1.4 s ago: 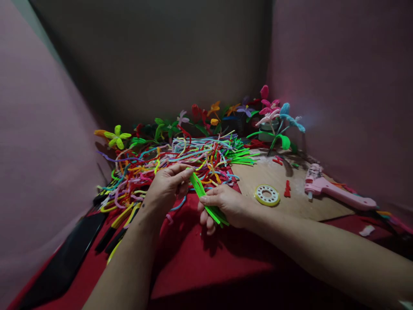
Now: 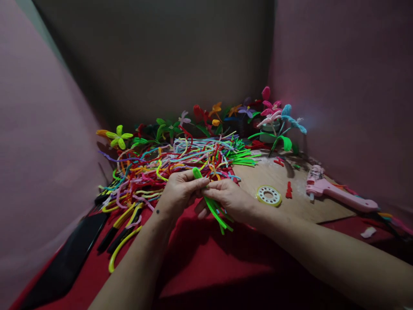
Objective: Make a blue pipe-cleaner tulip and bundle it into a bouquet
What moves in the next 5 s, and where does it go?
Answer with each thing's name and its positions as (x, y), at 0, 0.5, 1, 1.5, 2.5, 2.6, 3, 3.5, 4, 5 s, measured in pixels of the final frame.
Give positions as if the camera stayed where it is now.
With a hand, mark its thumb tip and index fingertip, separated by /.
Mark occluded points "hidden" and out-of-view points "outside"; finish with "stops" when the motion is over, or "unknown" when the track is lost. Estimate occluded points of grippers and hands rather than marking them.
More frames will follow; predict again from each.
folded green pipe-cleaner leaf: (210, 200) (214, 201) (215, 201) (207, 195) (201, 185) (202, 185) (201, 185) (198, 186) stops
left hand: (210, 180)/(201, 187) (199, 171)/(197, 180) (203, 173)/(200, 183) (198, 170)/(191, 185) (203, 175)/(197, 184) (205, 177)/(200, 185) (204, 176)/(200, 181) (191, 175)/(187, 178) (192, 178)/(190, 178) (189, 175)/(196, 172)
right hand: (200, 191)/(199, 201) (201, 193)/(203, 202) (203, 191)/(204, 201) (201, 198)/(202, 206) (201, 195)/(204, 205) (201, 195)/(204, 205) (202, 195)/(204, 203) (201, 199)/(203, 209) (199, 201)/(204, 211) (203, 199)/(204, 209)

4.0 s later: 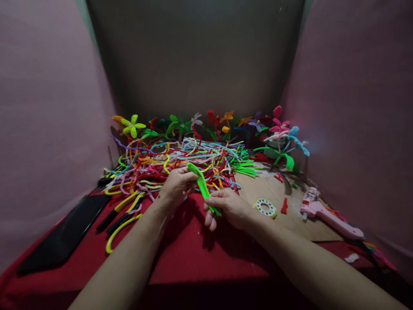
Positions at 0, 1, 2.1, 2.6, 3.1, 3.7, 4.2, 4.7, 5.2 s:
folded green pipe-cleaner leaf: (205, 189) (204, 186) (212, 197) (212, 198) (213, 197) (212, 196) (205, 191) (204, 185) (203, 186)
left hand: (199, 178)/(196, 178) (197, 175)/(204, 173) (212, 182)/(208, 190) (204, 174)/(198, 179) (205, 175)/(199, 181) (212, 178)/(204, 185) (205, 177)/(199, 186) (201, 173)/(195, 183) (192, 167)/(189, 174)
right hand: (204, 201)/(206, 211) (208, 199)/(207, 209) (206, 192)/(201, 201) (205, 196)/(207, 205) (205, 196)/(207, 204) (206, 195)/(207, 203) (204, 199)/(205, 208) (208, 194)/(208, 202) (208, 196)/(209, 204)

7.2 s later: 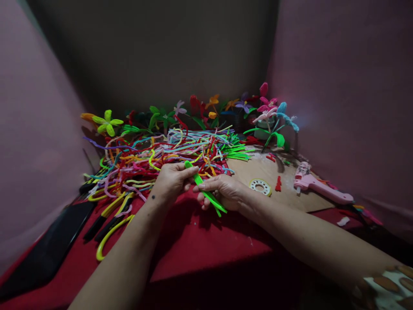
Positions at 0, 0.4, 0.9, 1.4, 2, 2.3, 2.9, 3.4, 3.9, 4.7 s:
folded green pipe-cleaner leaf: (203, 188) (194, 180) (196, 180) (196, 177) (207, 190) (207, 191) (205, 190) (206, 188) (201, 180) (198, 178)
left hand: (200, 169)/(192, 178) (190, 163)/(184, 172) (182, 157)/(176, 166) (186, 162)/(184, 163) (199, 168)/(191, 175) (201, 169)/(197, 175) (200, 167)/(197, 173) (202, 168)/(198, 173) (201, 168)/(193, 178) (197, 164)/(186, 174)
right hand: (199, 189)/(194, 191) (198, 193)/(197, 196) (200, 191)/(199, 196) (201, 190)/(199, 194) (202, 180)/(203, 178) (204, 180)/(199, 182) (200, 183)/(200, 187) (201, 186)/(198, 188) (199, 189)/(199, 192) (200, 186)/(197, 193)

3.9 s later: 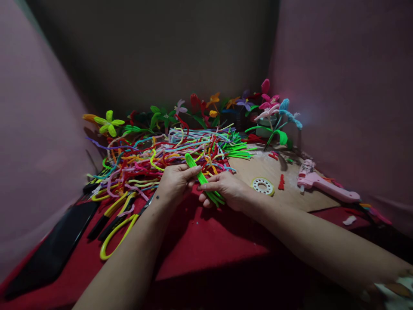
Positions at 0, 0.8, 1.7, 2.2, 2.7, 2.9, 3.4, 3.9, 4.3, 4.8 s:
folded green pipe-cleaner leaf: (203, 179) (200, 177) (202, 180) (209, 194) (208, 188) (207, 183) (191, 180) (196, 182) (195, 182) (196, 185)
left hand: (203, 167)/(195, 177) (198, 163)/(188, 173) (202, 171)/(204, 170) (208, 194)/(204, 204) (209, 193)/(205, 199) (207, 186)/(201, 195) (202, 169)/(203, 170) (208, 171)/(207, 174) (207, 170)/(206, 176) (212, 174)/(210, 182)
right hand: (200, 188)/(201, 192) (202, 185)/(199, 192) (206, 190)/(205, 194) (214, 200)/(214, 207) (212, 193)/(214, 199) (207, 174)/(214, 186) (202, 161)/(203, 166) (205, 165)/(208, 168) (209, 162)/(210, 160) (204, 166)/(207, 169)

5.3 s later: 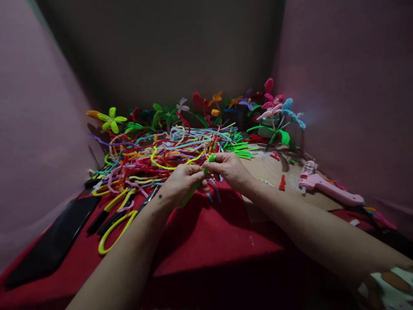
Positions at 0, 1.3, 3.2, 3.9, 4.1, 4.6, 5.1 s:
folded green pipe-cleaner leaf: (197, 183) (191, 188) hidden (209, 170) (209, 168) (210, 173) (202, 159)
left hand: (211, 175)/(210, 181) (206, 177)/(202, 184) (202, 179)/(208, 183) (200, 176)/(207, 180) (204, 172)/(209, 172) (203, 175)/(205, 180) (201, 176)/(205, 177)
right hand: (204, 164)/(209, 171) (206, 173)/(209, 174) (208, 171)/(209, 174) (215, 175)/(212, 172) (215, 171)/(213, 170) (212, 174)/(214, 179) (210, 179)/(212, 184)

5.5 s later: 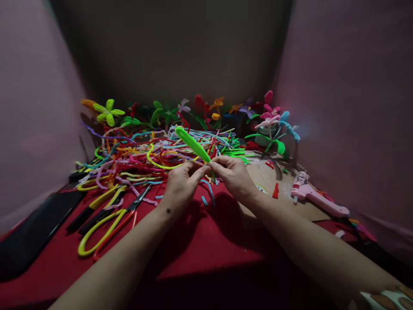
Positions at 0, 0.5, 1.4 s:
folded green pipe-cleaner leaf: (195, 146) (192, 160) (192, 169)
left hand: (208, 168)/(208, 171) (208, 170)/(206, 173) (193, 159)/(188, 162)
right hand: (208, 163)/(209, 173) (202, 177)/(206, 186) (199, 184)/(203, 192)

